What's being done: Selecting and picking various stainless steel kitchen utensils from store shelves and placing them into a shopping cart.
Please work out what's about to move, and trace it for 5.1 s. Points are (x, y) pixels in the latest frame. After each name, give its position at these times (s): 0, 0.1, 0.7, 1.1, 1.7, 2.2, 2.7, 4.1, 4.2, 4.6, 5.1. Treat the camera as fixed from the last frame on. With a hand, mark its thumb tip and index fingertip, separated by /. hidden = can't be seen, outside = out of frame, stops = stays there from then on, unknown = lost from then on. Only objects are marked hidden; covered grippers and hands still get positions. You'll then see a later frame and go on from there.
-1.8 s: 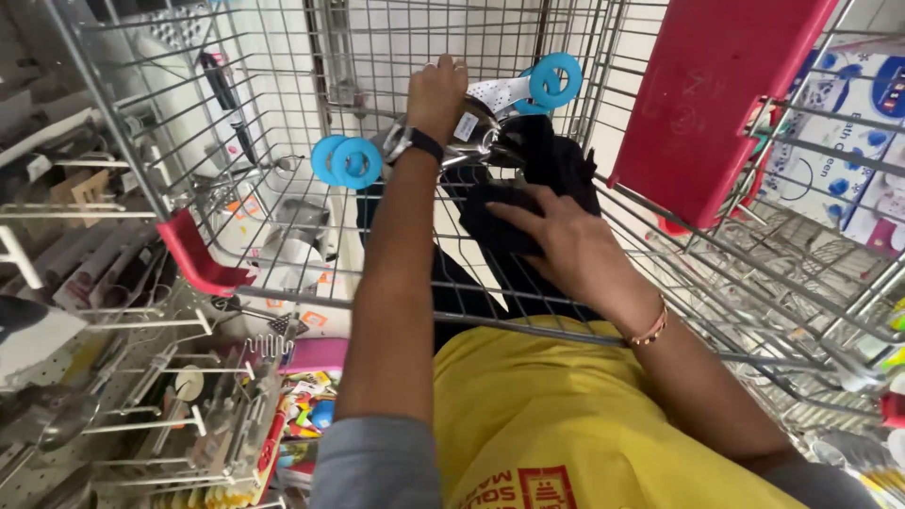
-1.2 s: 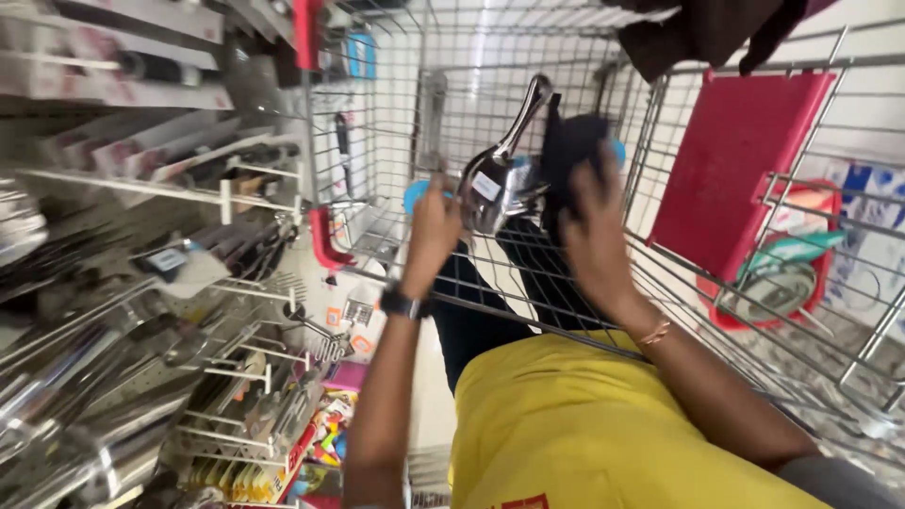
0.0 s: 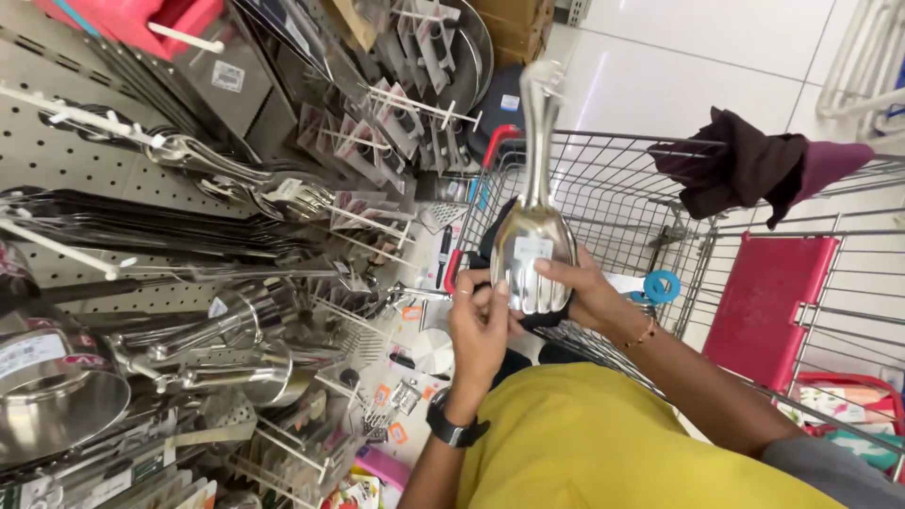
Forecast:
black cloth: (506, 247) (522, 210) (536, 156) (469, 229) (554, 218) (526, 179) (492, 207) (527, 292) (523, 292) (518, 287) (399, 243)
steel slotted serving spoon: (536, 212) (550, 225) (544, 275) (508, 261) (489, 253) (494, 285) (498, 256) (441, 305) (442, 306) (451, 278) (283, 216)
left hand: (503, 284)/(496, 281) (498, 297)/(492, 290) (511, 333)/(507, 324) (511, 331)/(507, 323) (474, 329)/(469, 323) (480, 335)/(476, 330) (479, 335)/(475, 327) (373, 299)/(333, 233) (358, 284)/(336, 243) (256, 258)/(247, 235) outside
right hand: (546, 261)/(527, 246) (552, 238)/(547, 210) (556, 156)/(559, 148) (507, 261)/(505, 238) (578, 241)/(556, 233) (512, 180)/(519, 135) (508, 253)/(500, 226) (511, 325)/(507, 301) (511, 320)/(508, 295) (508, 313)/(504, 297) (375, 249)/(369, 234)

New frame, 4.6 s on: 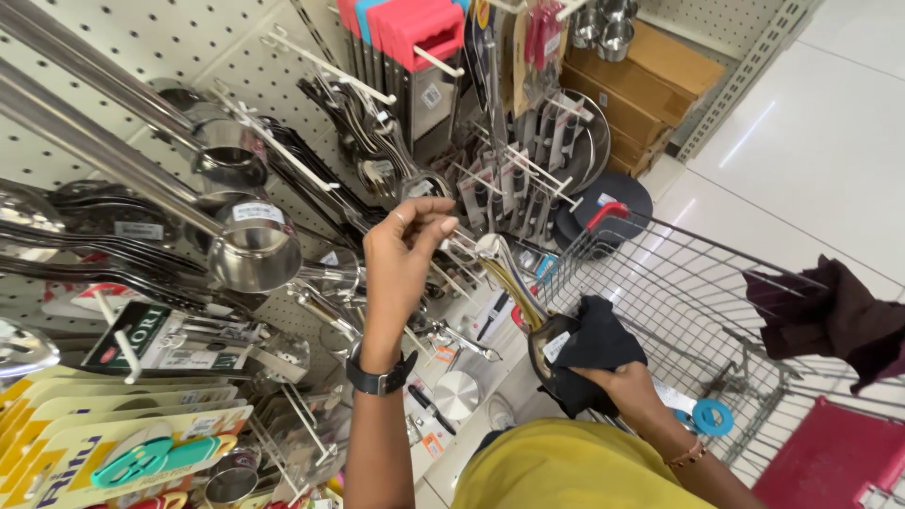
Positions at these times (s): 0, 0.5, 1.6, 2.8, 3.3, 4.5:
black cloth: (594, 351) (517, 267) (615, 300) (776, 427) (780, 427) (646, 288)
steel slotted serving spoon: (537, 320) (461, 205) hidden hidden hidden (416, 180)
steel slotted serving spoon: hidden hidden hidden (653, 410) (646, 415) (605, 292)
left hand: (448, 220)/(448, 203) (387, 49)/(372, 36) (456, 150)/(432, 116) (631, 396)/(629, 389) (616, 401)/(616, 405) (548, 339)/(559, 320)
right hand: (578, 370)/(577, 356) (497, 264)/(495, 251) (615, 311)/(625, 280) (761, 432)/(782, 429) (765, 428)/(769, 427) (658, 273)/(672, 259)

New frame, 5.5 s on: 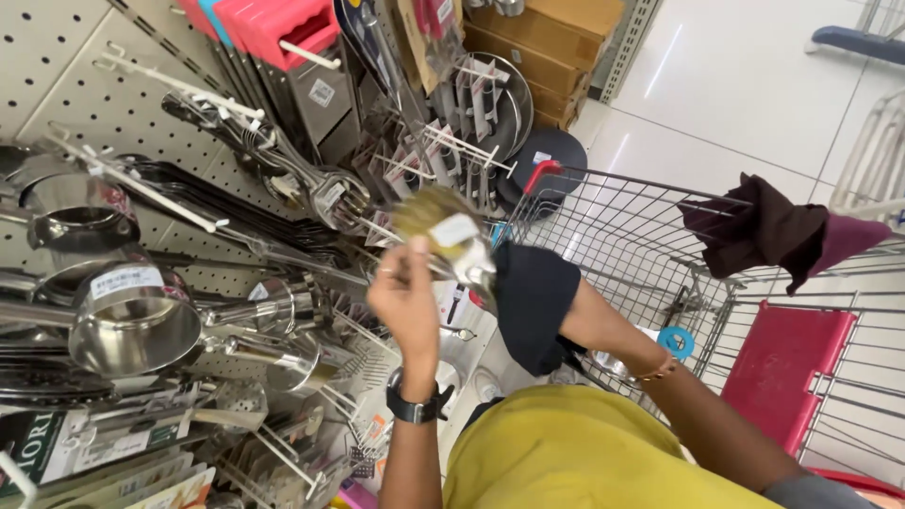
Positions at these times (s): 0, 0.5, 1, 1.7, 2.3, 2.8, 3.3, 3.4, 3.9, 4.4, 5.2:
black cloth: (534, 304) (538, 276) (535, 271) (541, 351) (542, 328) (531, 329) (531, 326) (529, 325) (513, 318) (408, 206) (463, 261)
steel slotted serving spoon: (467, 254) (467, 257) (519, 347) (493, 356) (487, 343) (474, 350) (477, 349) (476, 348) (466, 339) (343, 208) (326, 175)
left hand: (418, 245)/(426, 248) (433, 279)/(424, 266) (463, 306)/(472, 291) (443, 293)/(430, 274) (388, 273)/(385, 265) (375, 267)/(379, 254) (379, 268)/(386, 256) (379, 271)/(389, 258) (369, 261)/(391, 227) (199, 90)/(195, 83) (207, 65)/(182, 40)
right hand: (523, 310)/(512, 272) (563, 259)/(545, 244) (523, 287)/(509, 251) (543, 372)/(529, 349) (541, 354)/(534, 334) (535, 353)/(525, 311) (533, 348)/(528, 308) (533, 347)/(526, 305) (514, 333)/(501, 304) (397, 208)/(388, 179) (466, 250)/(462, 231)

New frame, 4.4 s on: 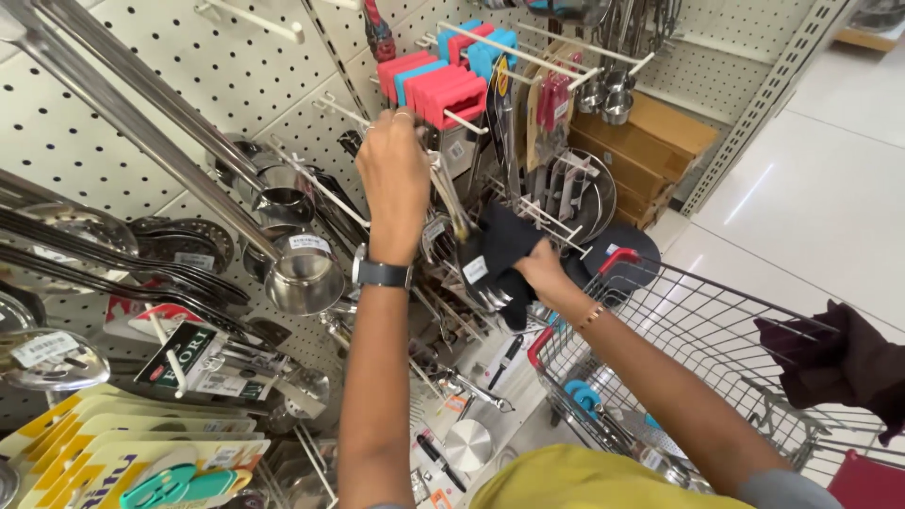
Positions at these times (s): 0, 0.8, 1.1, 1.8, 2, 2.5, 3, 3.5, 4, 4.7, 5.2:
black cloth: (509, 257) (542, 321) (716, 405) (807, 501) (816, 506) (721, 409) (683, 336) (703, 314) (636, 368) (659, 354) (621, 362)
steel slotted serving spoon: (467, 240) (455, 208) stops
steel slotted serving spoon: hidden hidden hidden (642, 456) (644, 458) (656, 407) (616, 343) (638, 322) (599, 376) (605, 380) (585, 409)
left hand: (411, 131)/(410, 126) (409, 118)/(400, 100) (506, 186)/(508, 169) (628, 423)/(626, 422) (627, 428)/(622, 426) (669, 417)/(669, 418) (593, 359)/(596, 351) (612, 353)/(616, 342) (621, 337)/(600, 334) (569, 406)/(569, 385) (575, 312)/(579, 318)
right hand: (500, 257)/(498, 232) (548, 311)/(546, 295) (768, 387)/(748, 373) outside/(812, 499) outside/(813, 502) (704, 432)/(702, 408) (680, 326)/(691, 312) (704, 292)/(720, 275) (609, 397)/(606, 385) (662, 329)/(657, 315) (625, 345)/(619, 327)

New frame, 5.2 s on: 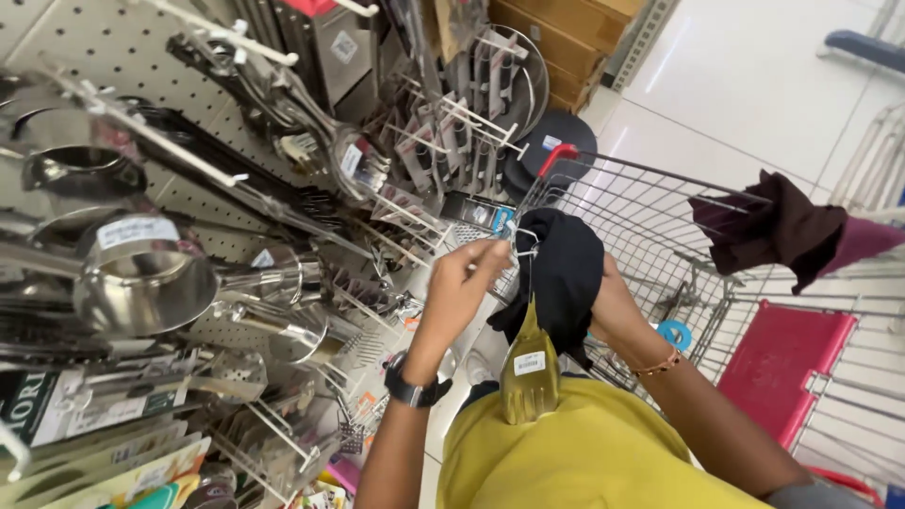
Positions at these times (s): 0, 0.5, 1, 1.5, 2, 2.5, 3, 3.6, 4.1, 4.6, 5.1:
black cloth: (559, 280) (514, 310) (475, 280) (501, 251) (454, 277) (433, 251) (550, 260) (725, 304) (751, 326) (744, 322) (576, 258)
steel slotted serving spoon: (530, 332) (497, 342) (419, 188) (436, 232) (356, 183) (337, 155) (323, 140) stops
steel slotted serving spoon: hidden hidden hidden hidden hidden hidden hidden hidden (623, 324) (617, 317) (564, 314)
left hand: (502, 246)/(509, 247) (458, 234)/(458, 237) (359, 134)/(352, 133) (385, 75)/(371, 70) (229, 11)/(215, 23) (214, 17)/(204, 34) (239, 34)/(208, 21) (615, 277)/(607, 267) (603, 322)/(610, 314) (598, 307)/(599, 302) (555, 322)/(552, 310)
right hand: (561, 262)/(552, 242) (524, 308)/(511, 283) (476, 285)/(481, 249) (442, 266)/(447, 233) (433, 260)/(407, 268) (427, 215)/(413, 224) (532, 224)/(518, 213) (737, 303)/(732, 293) (787, 327)/(770, 319) (772, 319)/(766, 313) (582, 308)/(579, 300)

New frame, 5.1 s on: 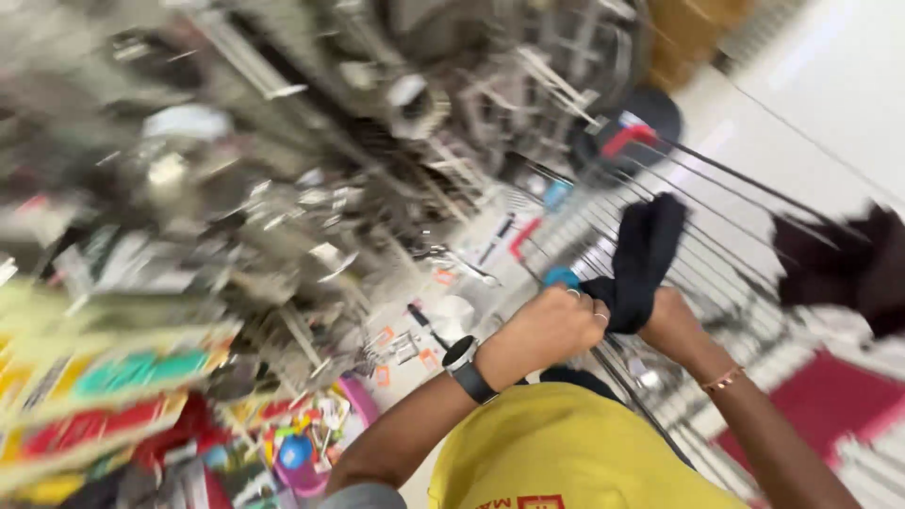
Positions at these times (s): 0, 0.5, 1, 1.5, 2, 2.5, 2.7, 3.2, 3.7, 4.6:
black cloth: (639, 262) (549, 265) (633, 241) (618, 239) (625, 207) (643, 228) (614, 236) (668, 176) (641, 193) (589, 234)
steel slotted serving spoon: (603, 315) (492, 279) (551, 257) (563, 245) (555, 227) (547, 194) (563, 205) (557, 211) (552, 205) (582, 190)
left hand: (587, 323)/(589, 310) (457, 330)/(467, 298) (483, 310)/(494, 287) (533, 306)/(540, 276) (522, 300)/(524, 263) (509, 275)/(510, 241) (525, 285)/(523, 253) (490, 292)/(500, 263) (488, 286)/(493, 250) (541, 282)/(544, 248)
right hand: (626, 316)/(625, 308) (557, 278)/(555, 263) (639, 231)/(654, 211) (639, 211)/(640, 196) (613, 188)/(630, 162) (633, 178)/(651, 148) (626, 187)/(637, 160) (634, 202)/(637, 158) (733, 142)/(721, 113) (610, 197)/(609, 178)

